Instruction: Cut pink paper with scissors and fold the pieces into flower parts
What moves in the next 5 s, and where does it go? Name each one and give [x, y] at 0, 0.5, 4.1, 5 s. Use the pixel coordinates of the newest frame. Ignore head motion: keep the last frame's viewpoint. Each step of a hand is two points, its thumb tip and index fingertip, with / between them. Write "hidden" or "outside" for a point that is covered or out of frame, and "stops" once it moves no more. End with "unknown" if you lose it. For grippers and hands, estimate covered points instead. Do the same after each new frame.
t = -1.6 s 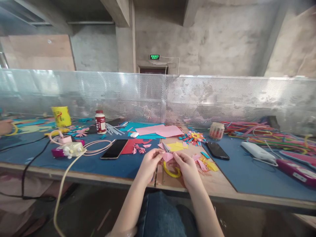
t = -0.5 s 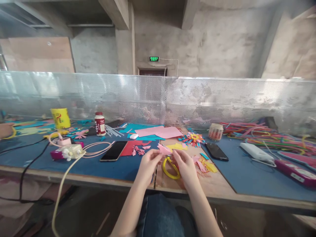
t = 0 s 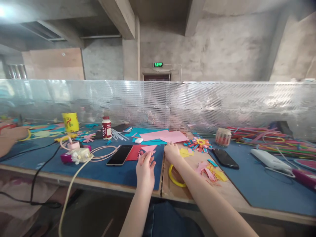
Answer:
small folded pink paper: [149, 149] [150, 148] [160, 151] [170, 157]
left hand: [151, 152]/[149, 152] [153, 152]/[151, 152] [161, 154]/[158, 154] [169, 159]/[168, 161]
right hand: [167, 151]/[165, 151] [167, 149]/[165, 150] [196, 176]/[195, 161] [173, 159]/[172, 157]

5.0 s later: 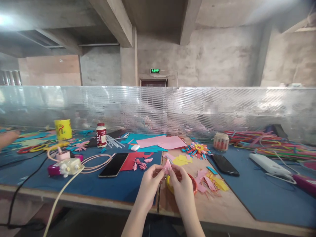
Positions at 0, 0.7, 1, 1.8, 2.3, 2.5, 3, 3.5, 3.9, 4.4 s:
small folded pink paper: [168, 167] [168, 166] [169, 167] [170, 167] [171, 167] [170, 167] [167, 167] [167, 169] [165, 170] [172, 173]
left hand: [167, 169]/[166, 171] [168, 171]/[169, 170] [168, 170]/[169, 172] [168, 172]/[170, 175] [169, 172]/[171, 173] [169, 172]/[171, 174] [166, 170]/[167, 173] [165, 170]/[166, 173] [163, 168]/[163, 171] [169, 173]/[171, 176]
right hand: [171, 170]/[170, 167] [171, 169]/[168, 168] [172, 169]/[169, 169] [172, 170]/[170, 171] [172, 170]/[170, 171] [172, 170]/[170, 172] [172, 171]/[168, 170] [168, 174]/[166, 176] [166, 179]/[165, 177] [169, 173]/[168, 176]

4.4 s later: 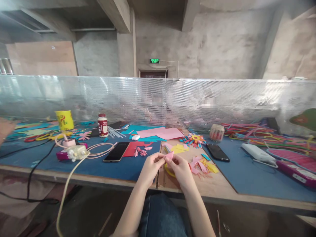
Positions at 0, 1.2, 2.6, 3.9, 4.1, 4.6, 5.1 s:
small folded pink paper: [169, 157] [173, 165] [168, 157] [169, 159] stops
left hand: [167, 158]/[168, 160] [171, 164]/[173, 166] [164, 157]/[166, 152] [167, 158]/[170, 155] [164, 160]/[168, 157] [167, 158]/[167, 158] [166, 157]/[166, 157]
right hand: [167, 158]/[166, 160] [179, 154]/[179, 157] [173, 158]/[171, 154] [173, 159]/[172, 157] [174, 160]/[172, 157] [175, 160]/[173, 160] [173, 158]/[173, 157]

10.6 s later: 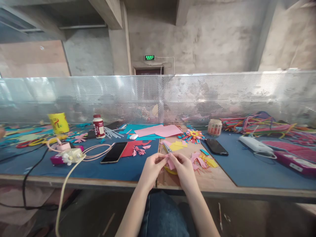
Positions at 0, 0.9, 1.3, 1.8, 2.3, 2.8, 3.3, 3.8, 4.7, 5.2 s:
small folded pink paper: [170, 161] [166, 158] [166, 157] [167, 157] [169, 156] [171, 159] [170, 161] [170, 158] [168, 155] [167, 157]
left hand: [168, 157]/[169, 160] [165, 156]/[165, 157] [164, 155]/[164, 156] [165, 156]/[165, 156] [168, 159]/[167, 161] [164, 154]/[166, 152] [174, 168]/[172, 156] [173, 163]/[172, 153] [166, 157]/[169, 152] [166, 157]/[168, 154]
right hand: [171, 154]/[168, 156] [168, 156]/[166, 159] [166, 158]/[164, 158] [165, 159]/[164, 156] [177, 152]/[178, 148] [178, 153]/[176, 151] [175, 154]/[173, 152] [175, 153]/[171, 150] [171, 156]/[169, 151] [170, 158]/[167, 157]

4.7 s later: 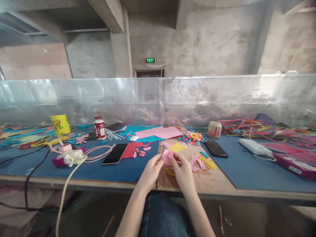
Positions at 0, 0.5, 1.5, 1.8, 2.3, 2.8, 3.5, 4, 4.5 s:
right hand: [171, 158]/[169, 153] [170, 160]/[167, 159] [172, 162]/[164, 158] [170, 158]/[167, 157] [170, 158]/[168, 157] [170, 159]/[168, 158] [168, 159]/[166, 159] stops

